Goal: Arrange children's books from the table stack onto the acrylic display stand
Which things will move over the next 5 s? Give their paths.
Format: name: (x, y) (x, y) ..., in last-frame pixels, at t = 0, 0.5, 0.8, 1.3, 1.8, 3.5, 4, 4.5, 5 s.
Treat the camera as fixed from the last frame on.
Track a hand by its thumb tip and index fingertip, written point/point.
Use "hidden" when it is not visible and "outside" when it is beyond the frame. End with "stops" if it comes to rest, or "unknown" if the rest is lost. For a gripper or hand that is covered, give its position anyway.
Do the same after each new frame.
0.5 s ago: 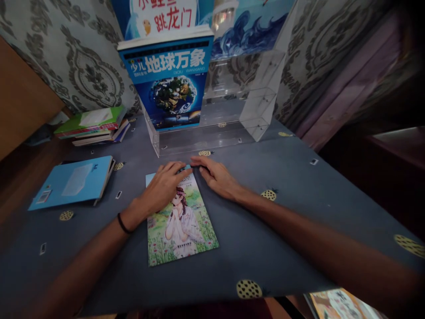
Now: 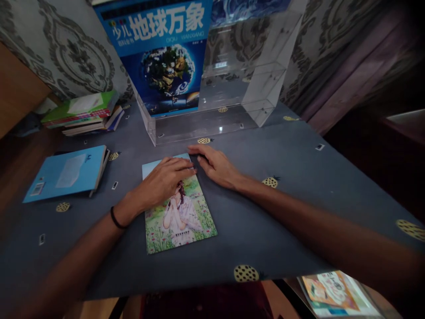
left hand: (179, 174)/(197, 175) (185, 193)/(205, 202) (194, 212)/(210, 221) (175, 198)/(194, 200) (149, 168)/(160, 164) (147, 170)/(158, 163) (146, 170)/(153, 165) (136, 172)/(149, 167) (138, 171)/(144, 172)
right hand: (199, 158)/(185, 149) (199, 159)/(184, 151) (198, 159)/(183, 152) (197, 160)/(183, 155) (152, 264)/(136, 247) unknown

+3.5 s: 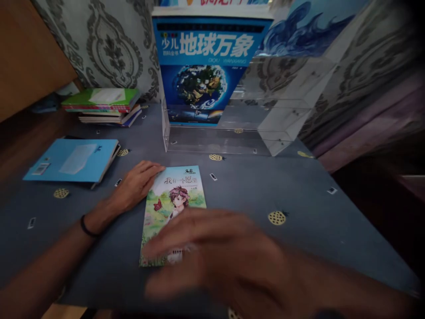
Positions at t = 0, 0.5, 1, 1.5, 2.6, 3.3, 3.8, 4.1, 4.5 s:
green paperback with a girl on the cover: (174, 211) (174, 211) (174, 211) (174, 211) (177, 216) (169, 170) (181, 201) stops
left hand: (155, 175)/(167, 169) (153, 174)/(161, 170) (142, 173)/(155, 171) (145, 173)/(150, 175) (159, 174)/(162, 168) (107, 183)/(126, 168) (157, 246)/(174, 236) (158, 263)/(174, 240) (151, 200)/(158, 201)

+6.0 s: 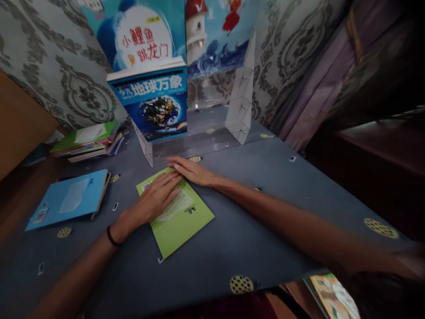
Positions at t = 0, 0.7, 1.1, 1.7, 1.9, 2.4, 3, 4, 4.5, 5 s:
green paperback with a girl on the cover: (173, 210) (173, 210) (173, 210) (173, 210) (173, 210) (173, 210) (171, 189) (155, 121) (152, 83) (156, 100)
left hand: (179, 192)/(185, 179) (199, 224)/(210, 210) (195, 240)/(209, 226) (149, 215)/(157, 204) (144, 219)/(157, 207) (155, 220)/(171, 211) (135, 197)/(146, 185) (130, 139)/(133, 147) (123, 104)/(121, 114) (132, 114)/(132, 120)
right hand: (174, 167)/(165, 161) (172, 170)/(164, 164) (171, 174)/(164, 168) (163, 234)/(157, 208) (163, 261)/(151, 237) (184, 233)/(167, 217) (191, 200)/(181, 186) (178, 127)/(174, 127) (173, 89)/(171, 87) (178, 106)/(175, 104)

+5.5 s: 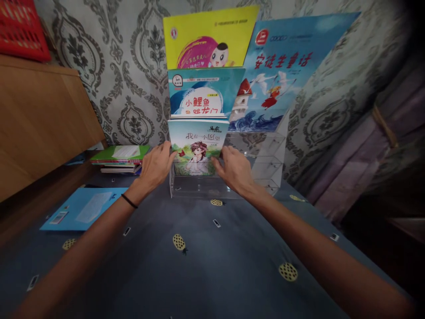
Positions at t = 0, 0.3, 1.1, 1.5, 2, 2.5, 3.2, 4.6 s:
left hand: (174, 152)/(170, 151) (175, 149)/(171, 150) (174, 144)/(170, 145) (173, 143)/(170, 145) (173, 141)/(171, 140) (172, 141)/(171, 139) (171, 145)/(169, 142) (173, 141)/(172, 124)

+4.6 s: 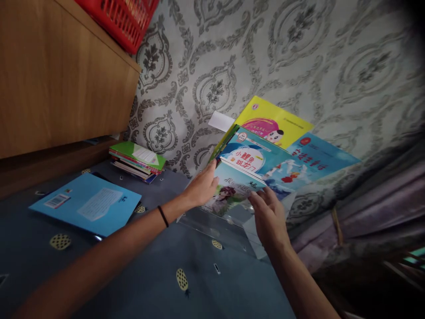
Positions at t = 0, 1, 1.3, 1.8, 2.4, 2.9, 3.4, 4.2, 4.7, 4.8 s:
left hand: (218, 177)/(217, 159) (148, 178)/(155, 171) (194, 179)/(199, 162) (220, 180)/(216, 160) (221, 181)/(218, 159) (185, 175)/(187, 159) (133, 195)/(135, 188) (136, 192)/(135, 189) (120, 247)/(124, 208) (121, 241)/(123, 210)

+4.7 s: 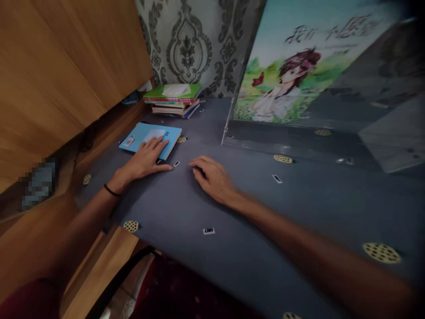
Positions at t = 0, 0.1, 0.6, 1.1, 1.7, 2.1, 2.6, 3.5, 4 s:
left hand: (171, 165)/(168, 141) (171, 161)/(167, 142) (160, 154)/(163, 144) (153, 148)/(155, 140) (155, 151)/(158, 144) (169, 156)/(171, 147) (254, 69)/(246, 61) (259, 52)/(248, 58) (256, 55)/(247, 61)
right hand: (194, 169)/(185, 169) (194, 170)/(186, 169) (193, 171)/(187, 174) (193, 172)/(188, 174) (192, 174)/(188, 177) (195, 174)/(190, 175) (370, 81)/(359, 65) (377, 43)/(358, 50) (353, 44)/(356, 49)

